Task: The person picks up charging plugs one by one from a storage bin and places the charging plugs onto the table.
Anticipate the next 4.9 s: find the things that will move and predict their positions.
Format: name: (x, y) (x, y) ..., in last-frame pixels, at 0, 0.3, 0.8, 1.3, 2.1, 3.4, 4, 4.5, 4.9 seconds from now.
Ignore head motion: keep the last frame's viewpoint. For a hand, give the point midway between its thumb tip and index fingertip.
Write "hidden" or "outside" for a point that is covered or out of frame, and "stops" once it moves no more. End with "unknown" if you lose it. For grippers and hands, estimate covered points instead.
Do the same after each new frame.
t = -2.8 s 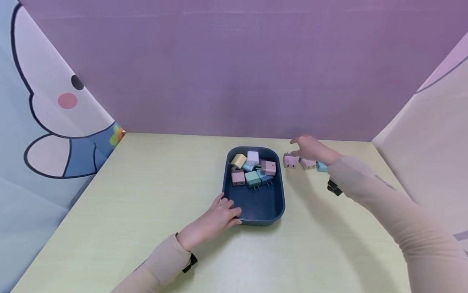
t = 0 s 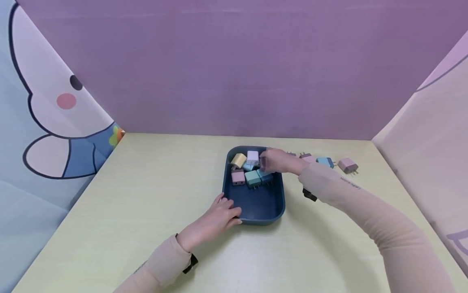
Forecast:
pink charging plug: (265, 164) (268, 161) (282, 162) (291, 163) (293, 173) (291, 177) stops
right hand: (261, 167) (267, 165) (280, 163) (288, 162) (292, 176) (289, 179) (290, 177) (291, 172) (291, 168)

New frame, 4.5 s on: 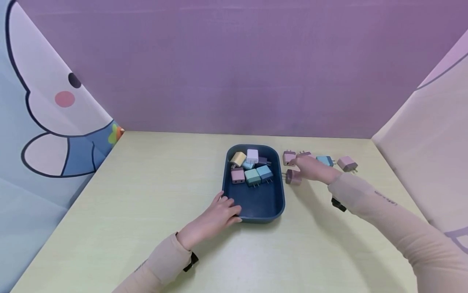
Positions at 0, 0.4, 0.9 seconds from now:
right hand: (291, 171) (291, 167) (280, 162)

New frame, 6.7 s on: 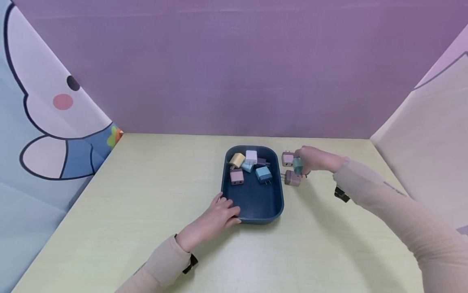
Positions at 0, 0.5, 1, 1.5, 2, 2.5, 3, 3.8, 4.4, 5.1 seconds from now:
green charging plug: (298, 165) (305, 168) (308, 172) (308, 176) stops
right hand: (298, 167) (305, 168) (308, 173) (309, 175) (309, 177) (308, 177) (308, 176) (310, 175) (309, 170) (295, 158)

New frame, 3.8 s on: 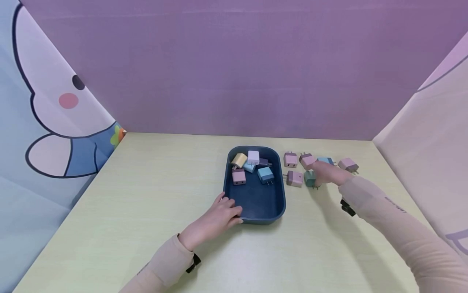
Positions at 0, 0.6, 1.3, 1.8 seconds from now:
right hand: (311, 176) (310, 171) (296, 159) (280, 159)

